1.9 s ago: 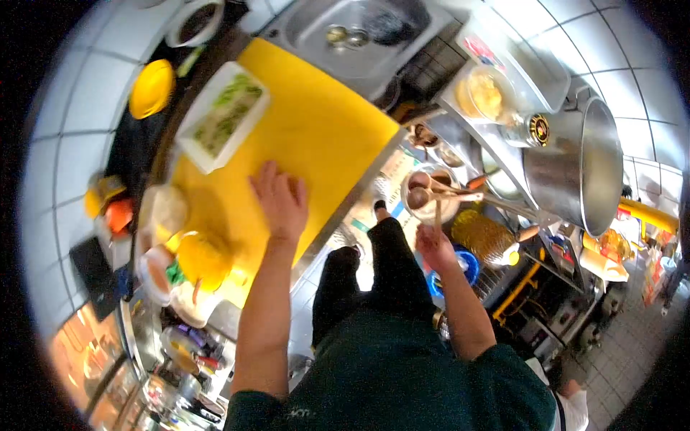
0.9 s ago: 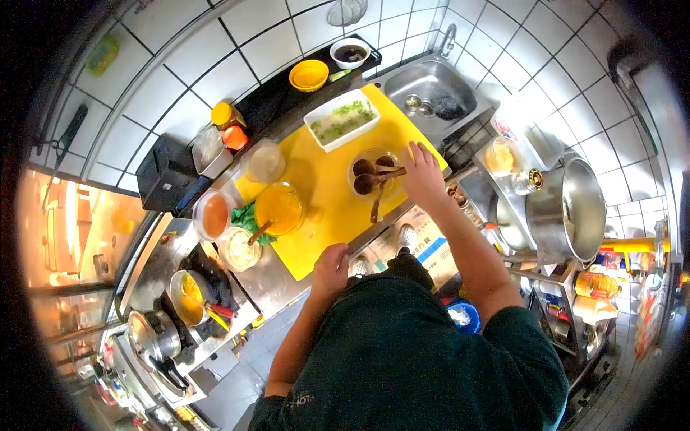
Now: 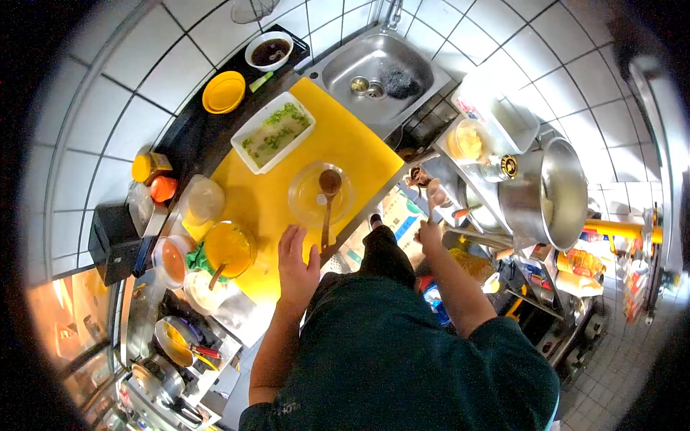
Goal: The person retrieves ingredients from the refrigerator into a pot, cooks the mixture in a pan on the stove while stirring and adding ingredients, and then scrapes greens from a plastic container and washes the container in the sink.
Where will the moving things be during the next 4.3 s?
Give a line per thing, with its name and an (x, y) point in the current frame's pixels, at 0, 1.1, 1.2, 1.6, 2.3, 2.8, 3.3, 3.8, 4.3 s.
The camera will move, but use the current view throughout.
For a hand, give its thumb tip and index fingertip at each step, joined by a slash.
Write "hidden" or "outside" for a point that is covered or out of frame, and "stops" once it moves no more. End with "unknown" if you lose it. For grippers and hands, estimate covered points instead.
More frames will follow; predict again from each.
white rectangular plastic container: (274, 133) (274, 133) (274, 133) (274, 133) (274, 133) (278, 138) (268, 152) (261, 151) (251, 173)
wooden spoon: (328, 203) (328, 205) (322, 204) (293, 212) (316, 219) stops
chopped green onions: (275, 131) (275, 131) (275, 131) (275, 131) (275, 131) (281, 136) (269, 151) (263, 150) (251, 172)
left hand: (314, 249)/(303, 230) (326, 229)/(318, 206) (323, 232)/(314, 208) (297, 244)/(282, 222) (251, 168)/(241, 170) (258, 175)/(258, 178) (255, 193)/(255, 195) (255, 189)/(249, 183) (248, 211)/(240, 199)
right hand: (421, 220)/(419, 226) (407, 198)/(404, 202) (392, 195)/(393, 200) (378, 149)/(381, 148) (372, 79)/(379, 75) (375, 70)/(379, 68) (348, 66)/(348, 62) (242, 101)/(242, 101) (225, 96)/(222, 90)

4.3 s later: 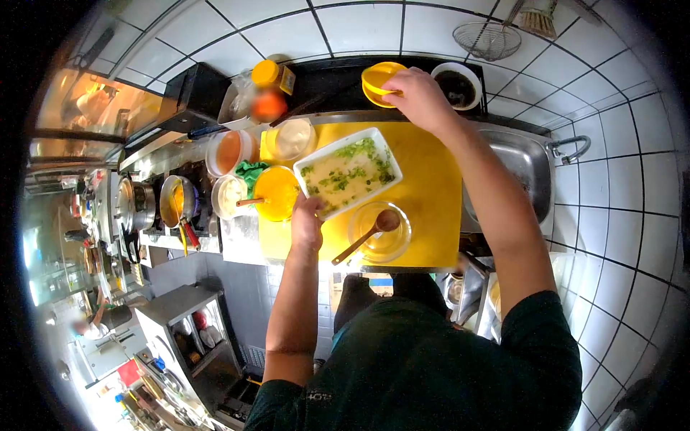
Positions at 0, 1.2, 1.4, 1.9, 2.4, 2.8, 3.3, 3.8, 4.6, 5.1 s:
white rectangular plastic container: (348, 172) (367, 187) (379, 217) (400, 180) (386, 191) (418, 193) (420, 186) (399, 179) (410, 184) (406, 177)
small yellow bowl: (383, 80) (432, 169) (440, 185) stops
chopped green onions: (349, 173) (367, 187) (380, 219) (398, 183) (382, 190) (394, 202) (376, 182) (402, 182) (390, 162) (412, 183)
left hand: (319, 200)/(322, 182) (313, 203)/(321, 186) (335, 191)/(341, 187) (315, 215)/(325, 186) (330, 201)/(317, 173) (371, 191)/(360, 154) (368, 164)/(372, 134) (357, 155)/(358, 128) (372, 157)/(372, 132) (371, 160)/(370, 135)
right hand: (387, 98)/(389, 90) (445, 172)/(438, 154) (425, 200)/(411, 191) (413, 219)/(416, 193) (414, 266)/(412, 249) (417, 201)/(412, 181) (389, 216)/(368, 194) (405, 231)/(407, 211) (404, 194)/(396, 166) (432, 180)/(435, 153)

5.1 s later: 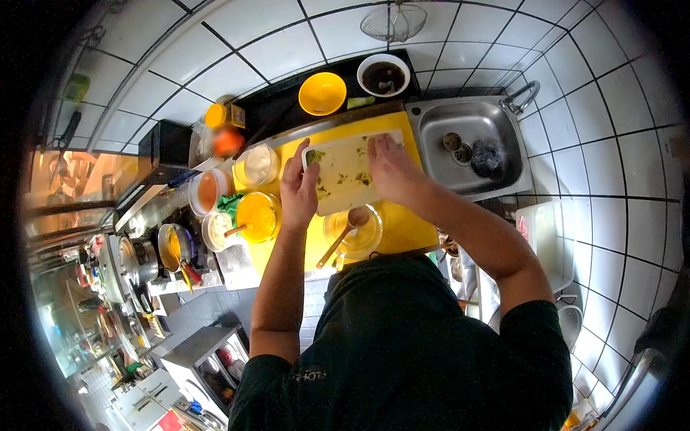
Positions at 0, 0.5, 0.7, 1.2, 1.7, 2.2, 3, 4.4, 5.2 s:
white rectangular plastic container: (351, 171) (353, 169) (354, 168) (348, 157) (362, 140) (366, 140) (369, 143) (380, 175) (469, 130)
chopped green onions: (362, 176) (364, 175) (356, 175) (364, 161) (367, 156) (379, 169) stops
left hand: (315, 166)/(309, 144) (315, 165)/(309, 144) (316, 164)/(311, 142) (333, 168)/(322, 138) (352, 160)/(348, 127) (355, 157)/(352, 125) (352, 161)/(349, 129) (336, 184)/(317, 166) (441, 121)/(433, 120)
right hand: (379, 167)/(375, 143) (381, 184)/(375, 177) (369, 187)/(359, 177) (380, 164)/(361, 151) (374, 163)/(362, 154) (387, 173)/(380, 164) (379, 171)/(380, 166) (453, 154)/(450, 138) (485, 155)/(496, 144)

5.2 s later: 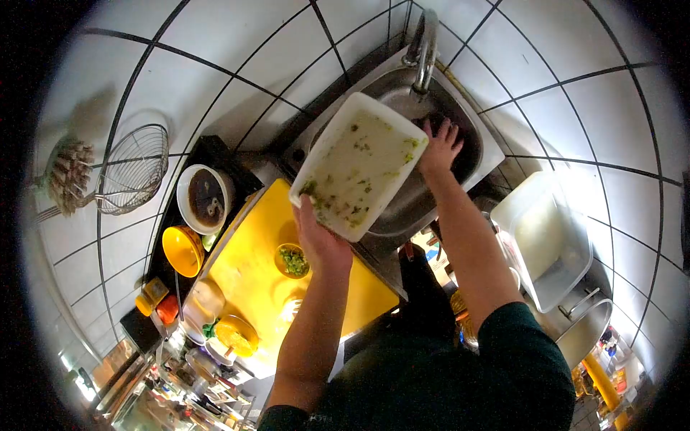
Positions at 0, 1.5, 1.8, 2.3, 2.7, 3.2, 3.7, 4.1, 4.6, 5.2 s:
white rectangular plastic container: (359, 165) (397, 152) (398, 144) (398, 145) (370, 133) (377, 149) (391, 139) (374, 143) (376, 140) (366, 124)
steel wool scourer: (437, 127) (433, 101) (475, 133) (466, 140) (457, 142) (459, 143) (404, 156) (407, 142) (401, 151) (381, 156)
left hand: (304, 198)/(304, 185) (357, 149)/(355, 143) (357, 151)/(364, 147) (360, 150)/(360, 145) (375, 157)/(359, 127) (352, 162)/(325, 154) (373, 158)/(355, 150) (354, 143)/(336, 133) (357, 122)/(334, 110) (361, 141)/(349, 131)
right hand: (422, 143)/(429, 120) (430, 117)/(451, 98) (461, 140)/(487, 133) (456, 140)/(475, 140) (446, 150)/(474, 144) (447, 147)/(475, 144) (403, 169)/(414, 140) (406, 171)/(397, 152) (391, 175)/(387, 159) (384, 176)/(374, 161)

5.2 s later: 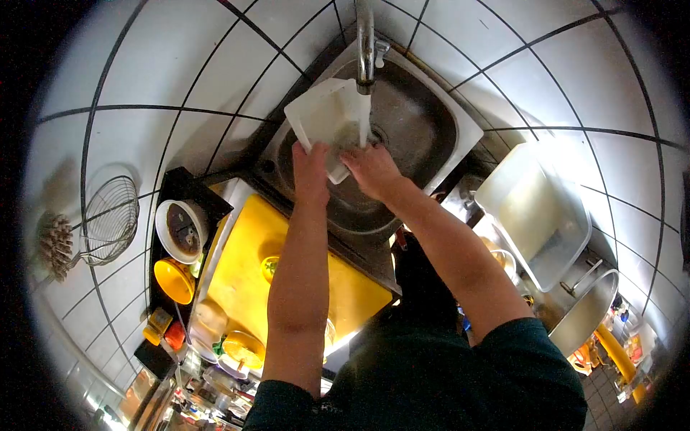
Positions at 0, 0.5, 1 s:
white rectangular plastic container: (327, 124) (344, 119) (335, 142)
left hand: (324, 143)/(312, 134) (336, 152)/(311, 140) (323, 161)/(311, 153)

